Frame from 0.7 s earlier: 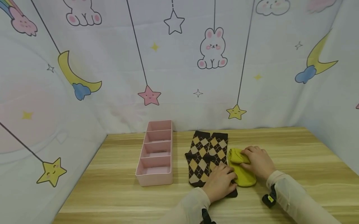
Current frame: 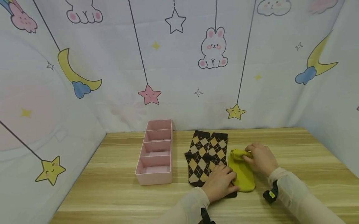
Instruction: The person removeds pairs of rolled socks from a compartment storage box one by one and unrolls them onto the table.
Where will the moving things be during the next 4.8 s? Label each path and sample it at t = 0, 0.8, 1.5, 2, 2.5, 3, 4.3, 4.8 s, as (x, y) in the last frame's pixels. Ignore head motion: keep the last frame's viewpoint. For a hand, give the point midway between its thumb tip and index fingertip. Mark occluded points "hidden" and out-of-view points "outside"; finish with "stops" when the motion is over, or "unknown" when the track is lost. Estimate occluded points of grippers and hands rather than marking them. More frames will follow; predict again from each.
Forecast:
yellow sock with bear design: (242, 171) (242, 169) (241, 168) (241, 168) (242, 168) (241, 168) (241, 163) (241, 163)
right hand: (240, 153) (239, 145) (239, 143) (237, 150) (238, 149) (239, 145) (238, 133) (238, 133)

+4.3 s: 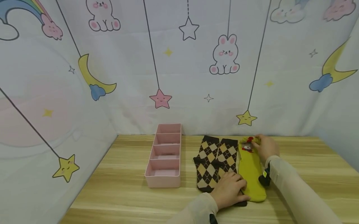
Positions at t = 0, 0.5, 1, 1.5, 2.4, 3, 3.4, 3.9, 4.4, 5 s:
yellow sock with bear design: (251, 170) (251, 170) (250, 171) (250, 171) (250, 168) (251, 165) (255, 162) (266, 166) (272, 170) (274, 175)
left hand: (243, 192) (242, 193) (242, 193) (243, 193) (243, 189) (243, 182) (247, 180) (259, 184) (264, 189) (265, 196)
right hand: (248, 139) (248, 139) (247, 141) (249, 140) (248, 141) (249, 137) (255, 134) (264, 136) (270, 142) (272, 146)

